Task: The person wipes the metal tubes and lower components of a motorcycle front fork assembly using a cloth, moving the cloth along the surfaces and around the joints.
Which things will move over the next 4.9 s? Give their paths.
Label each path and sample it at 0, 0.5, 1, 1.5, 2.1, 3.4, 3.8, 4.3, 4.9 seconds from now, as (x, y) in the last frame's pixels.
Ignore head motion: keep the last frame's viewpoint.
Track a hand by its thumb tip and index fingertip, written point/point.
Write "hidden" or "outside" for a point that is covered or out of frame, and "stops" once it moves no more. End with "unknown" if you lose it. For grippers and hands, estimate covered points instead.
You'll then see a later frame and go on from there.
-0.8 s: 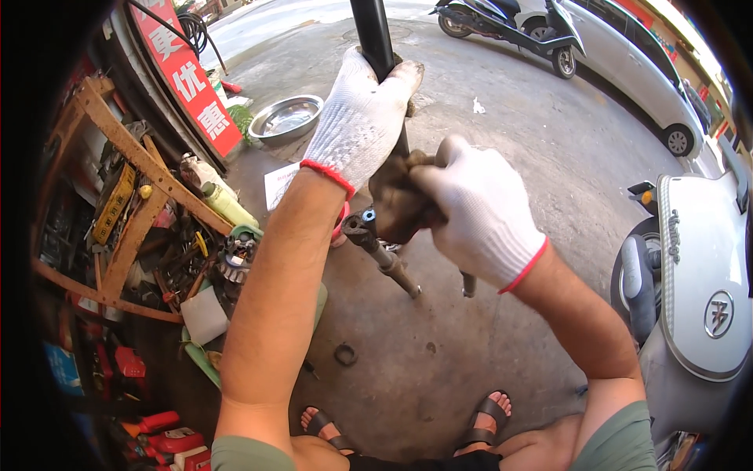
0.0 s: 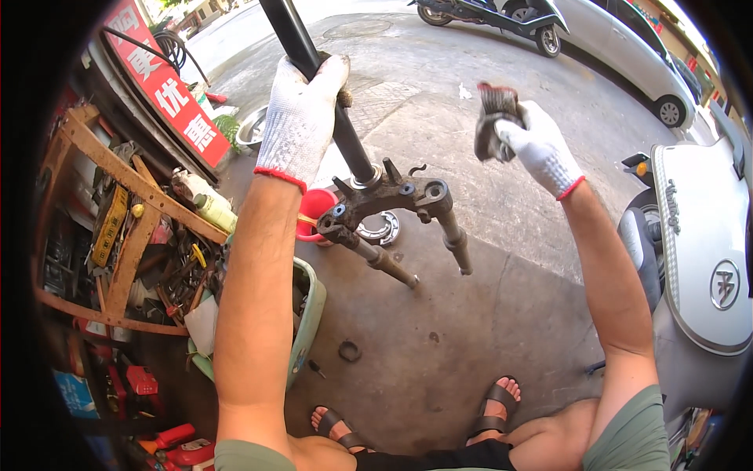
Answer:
motorcycle front fork assembly: (379, 198) (379, 197) (393, 202) (467, 177) (468, 224) (459, 245) stops
dirty dark cloth: (495, 121) (463, 228) (446, 237) (486, 241) (478, 270) (472, 292) (487, 292) (504, 291) (513, 305)
left hand: (343, 60)/(341, 74) (343, 58)/(339, 74) (322, 197)/(344, 166) (423, 250)/(416, 234) (427, 293)/(420, 282) (421, 313)/(408, 301) stops
right hand: (503, 125)/(495, 117) (465, 250)/(458, 240) (452, 251)/(450, 238) (480, 256)/(481, 246) (476, 282)/(480, 277) (470, 295)/(473, 302) (475, 291)/(481, 305) (504, 286)/(501, 288) (506, 288)/(505, 289)

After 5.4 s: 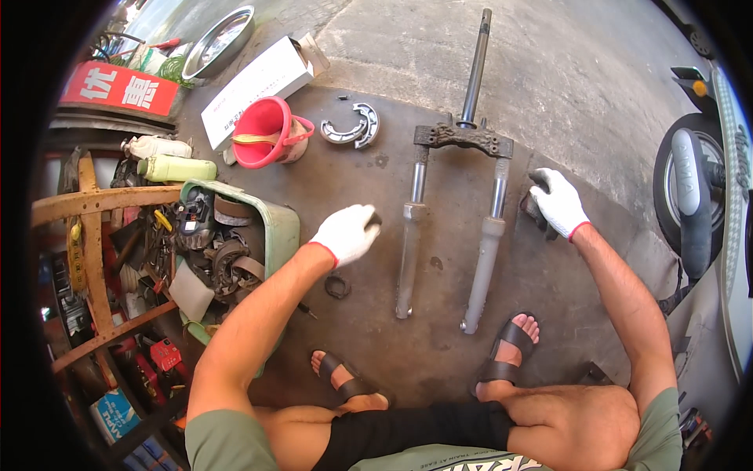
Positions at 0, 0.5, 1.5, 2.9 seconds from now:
left hand: (377, 229)/(373, 223) (346, 289)/(344, 282) (378, 244)/(380, 217) (389, 253)/(384, 221)
right hand: (535, 190)/(534, 178) (529, 193)/(530, 184) (549, 175)/(549, 164) (530, 207)/(532, 202)

